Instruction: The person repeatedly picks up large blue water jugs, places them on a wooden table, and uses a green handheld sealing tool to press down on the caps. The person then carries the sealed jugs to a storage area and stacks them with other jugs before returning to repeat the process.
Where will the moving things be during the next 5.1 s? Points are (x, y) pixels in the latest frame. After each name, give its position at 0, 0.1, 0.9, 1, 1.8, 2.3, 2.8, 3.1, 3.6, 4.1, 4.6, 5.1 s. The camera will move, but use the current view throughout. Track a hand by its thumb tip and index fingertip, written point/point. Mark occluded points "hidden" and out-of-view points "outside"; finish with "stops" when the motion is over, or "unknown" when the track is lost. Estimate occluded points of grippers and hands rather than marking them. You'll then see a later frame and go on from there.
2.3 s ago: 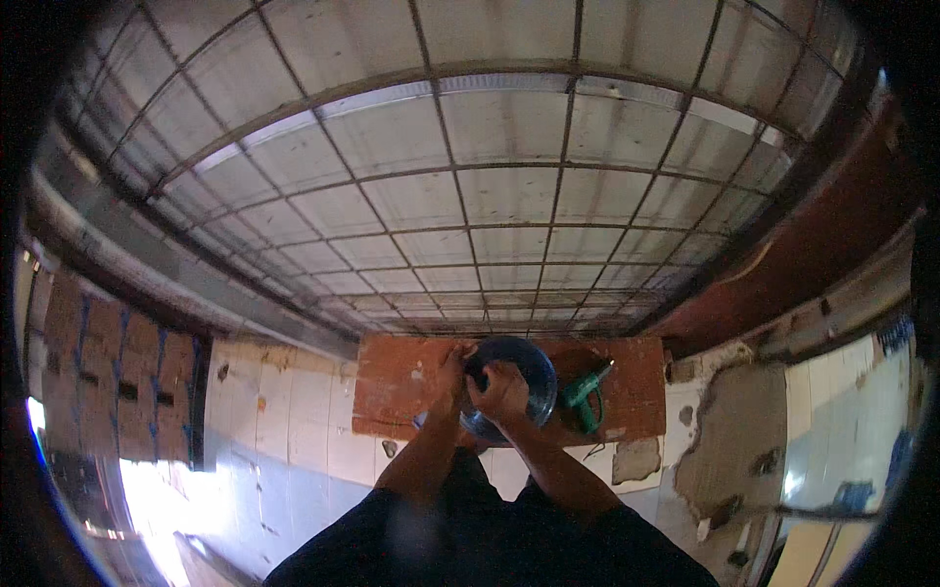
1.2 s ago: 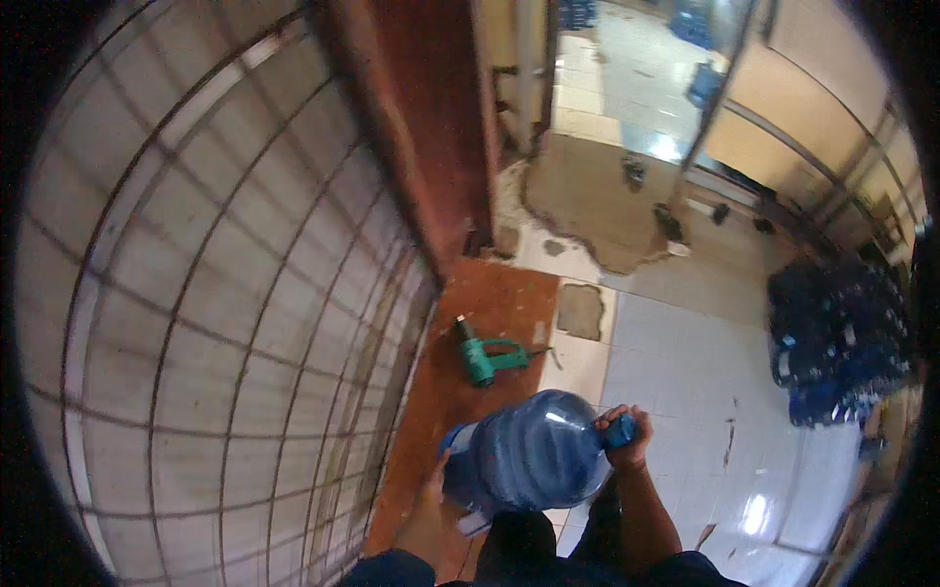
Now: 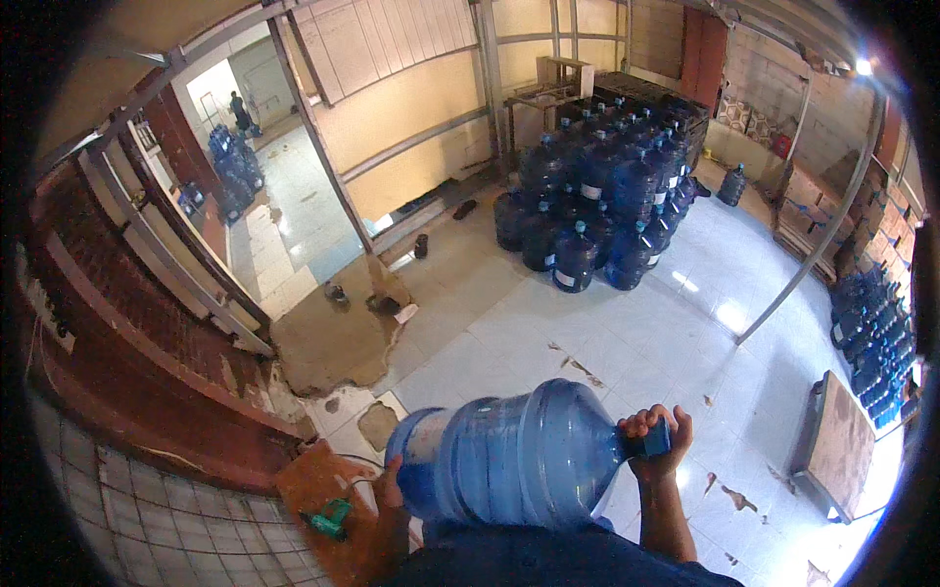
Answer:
large blue water jug: (511, 455) (534, 426) (596, 253) (597, 242) (605, 225) (598, 227) (591, 223) (577, 218) (572, 208) (570, 211) hidden hidden
left hand: (396, 456)/(406, 455) (425, 421)/(431, 425) (536, 215)/(534, 232) (544, 204)/(539, 221) (578, 199)/(566, 213) (575, 203)/(571, 215) (568, 213)/(569, 221) (549, 208)/(553, 216) (554, 205)/(551, 213) (534, 302)/(527, 313) (533, 422)/(536, 428) (405, 380)/(407, 381)
right hand: (685, 406)/(655, 423) (705, 375)/(678, 388) (697, 213)/(684, 215) (691, 206)/(678, 207) (659, 186)/(652, 185) (632, 185)/(626, 186) (611, 173)/(610, 176) (583, 170)/(584, 173) (575, 169)/(578, 173) (630, 249)/(633, 252) (545, 260)/(548, 263) (461, 263)/(465, 264)

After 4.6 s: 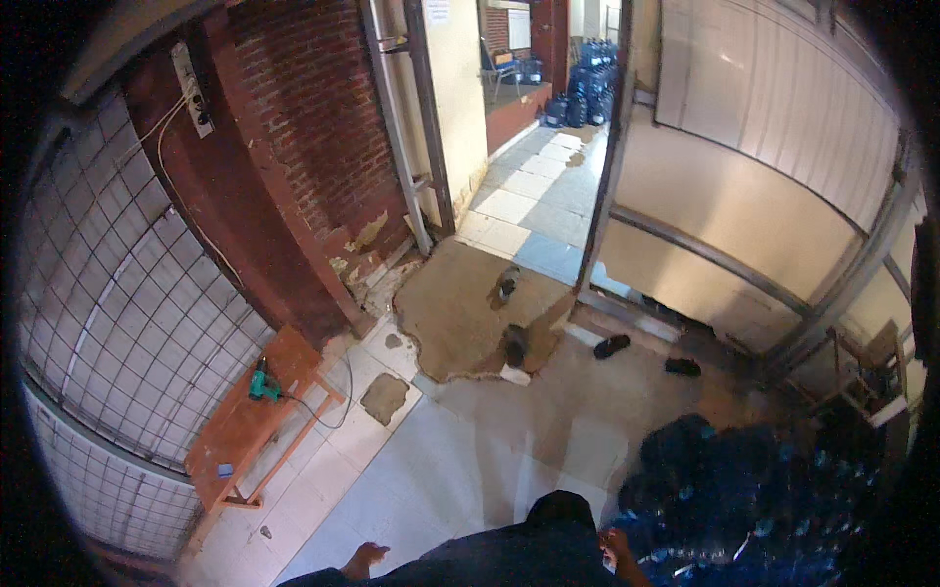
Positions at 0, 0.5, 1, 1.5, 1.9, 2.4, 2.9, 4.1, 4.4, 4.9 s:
left hand: (387, 550)/(386, 551) (394, 422)/(398, 423) (415, 297)/(410, 301) (509, 153)/(507, 155) (492, 164)/(485, 171) (558, 129)/(554, 132) (581, 125)/(577, 129) (639, 111)/(635, 113) (639, 112)/(635, 113) (686, 94)/(686, 95)
right hand: (597, 534)/(599, 535) (581, 424)/(582, 429) (549, 275)/(552, 283) (561, 258)/(561, 268) (601, 147)/(602, 151) (610, 175)/(610, 180) (644, 152)/(643, 154) (690, 134)/(691, 136) (697, 112)/(698, 114) (704, 132)/(703, 135)

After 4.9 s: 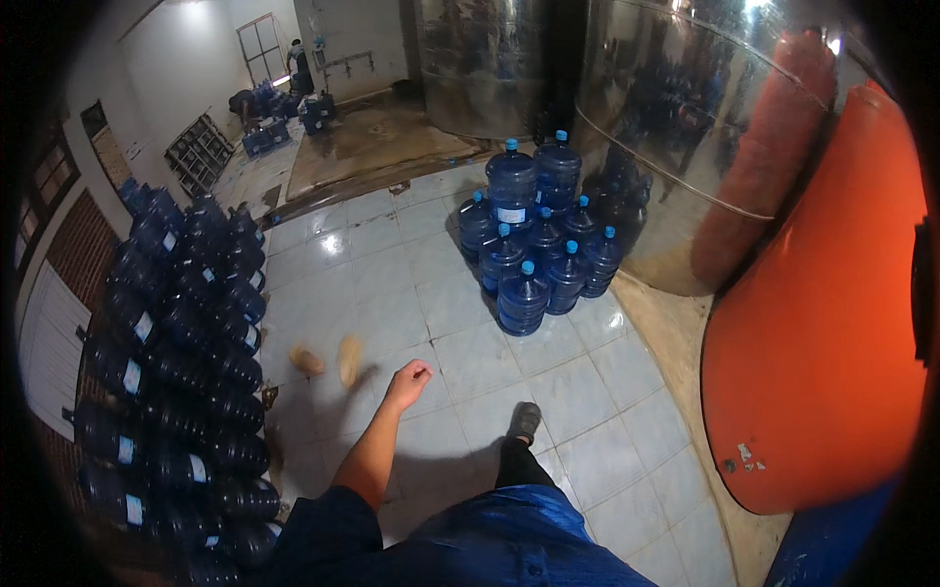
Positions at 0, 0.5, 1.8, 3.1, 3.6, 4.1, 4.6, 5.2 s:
large blue water jug: (523, 301) (523, 301) (545, 322) (545, 409) (486, 496) (446, 573) outside hidden
left hand: (429, 375)/(428, 372) (414, 375)/(415, 379) (500, 314)/(503, 322) (602, 366)/(594, 376) (547, 485)/(539, 487) (502, 579)/(500, 577) outside unknown
right hand: (597, 558)/(597, 561) (562, 310)/(563, 313) (601, 319)/(592, 317) (449, 468)/(459, 467) (409, 507)/(415, 508) (377, 564)/(382, 566) outside unknown

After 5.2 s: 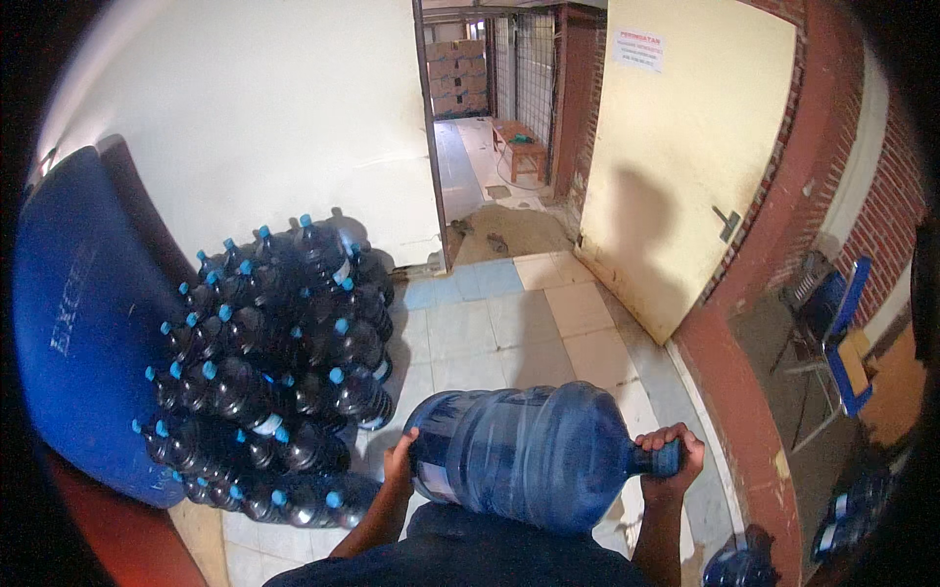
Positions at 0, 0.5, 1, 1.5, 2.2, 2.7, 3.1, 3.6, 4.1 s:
large blue water jug: (521, 455) (528, 237) (514, 164) (490, 126) (478, 115) (479, 110) (491, 118) (506, 139) (507, 146)
left hand: (414, 431)/(422, 437) (449, 252)/(455, 270) (463, 174)/(466, 189) (452, 138)/(454, 148) (449, 119)/(450, 128) (456, 110)/(458, 116) (484, 114)/(479, 119) (512, 135)/(512, 141) (495, 144)/(500, 145)
right hand: (693, 432)/(672, 439) (616, 177)/(606, 184) (571, 121)/(565, 126) (524, 92)/(522, 96) (506, 93)/(503, 94) (504, 95)/(503, 96) (511, 106)/(510, 107) (513, 125)/(514, 128) (508, 128)/(509, 130)

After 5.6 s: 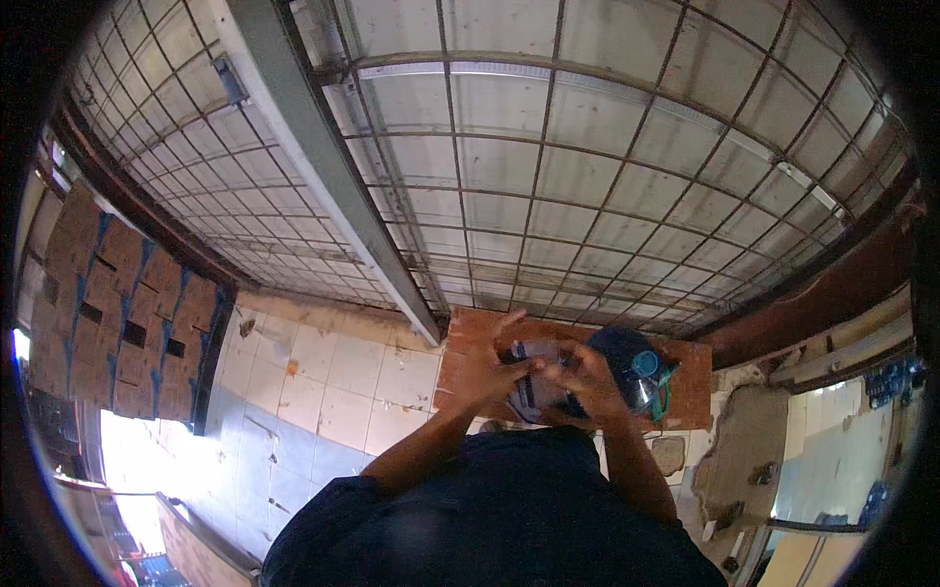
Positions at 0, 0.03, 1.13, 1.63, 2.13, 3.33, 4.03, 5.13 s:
stack of clear blue-edged plastic seals: (532, 382) (532, 381) (517, 393) (532, 406) stops
clear plastic cap seal: hidden hidden hidden (675, 379) (724, 377) (712, 381) (677, 387) (651, 356)
left hand: (534, 355)/(519, 310) (535, 356)/(521, 312) (526, 376)/(517, 342) (627, 383)/(623, 385) (670, 379)/(665, 379) (656, 378)/(649, 377) (630, 369)/(637, 367) (624, 360)/(616, 358)
right hand: (551, 371)/(556, 354) (550, 372)/(554, 358) (559, 381)/(548, 384) (648, 388)/(640, 389) (687, 373)/(682, 374) (694, 363)/(688, 364) (670, 386)/(663, 390) (632, 348)/(628, 343)

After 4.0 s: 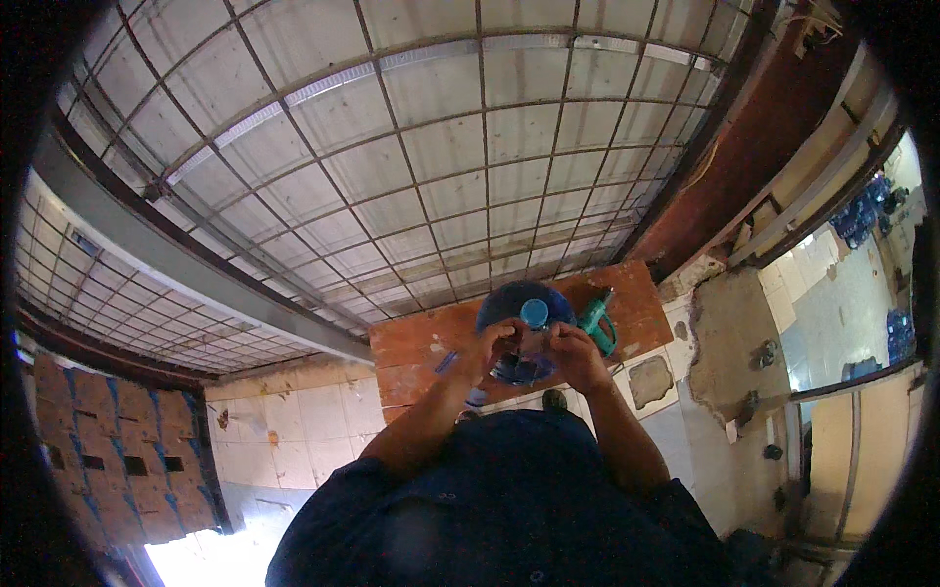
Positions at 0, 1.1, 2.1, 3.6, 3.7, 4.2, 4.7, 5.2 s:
green heat gun: (595, 320) (595, 320) (595, 320) (670, 281) (677, 283) (658, 281) (689, 265) (688, 288)
clear plastic cap seal: (533, 343) (538, 310) (542, 301) (554, 314) (554, 314) (554, 314) (554, 314) hidden
left hand: (513, 332)/(524, 327) (523, 321)/(516, 322) (552, 317)/(526, 301) (680, 316)/(679, 301) (687, 317)/(683, 300) (677, 324)/(680, 311) (620, 317)/(608, 288) (534, 330)/(526, 297)
right hand: (561, 337)/(556, 343) (537, 304)/(534, 300) (643, 382)/(640, 385) (711, 297)/(686, 301) (714, 295)/(687, 301) (698, 293)/(667, 297) (720, 278)/(692, 281) (698, 317)/(691, 312)

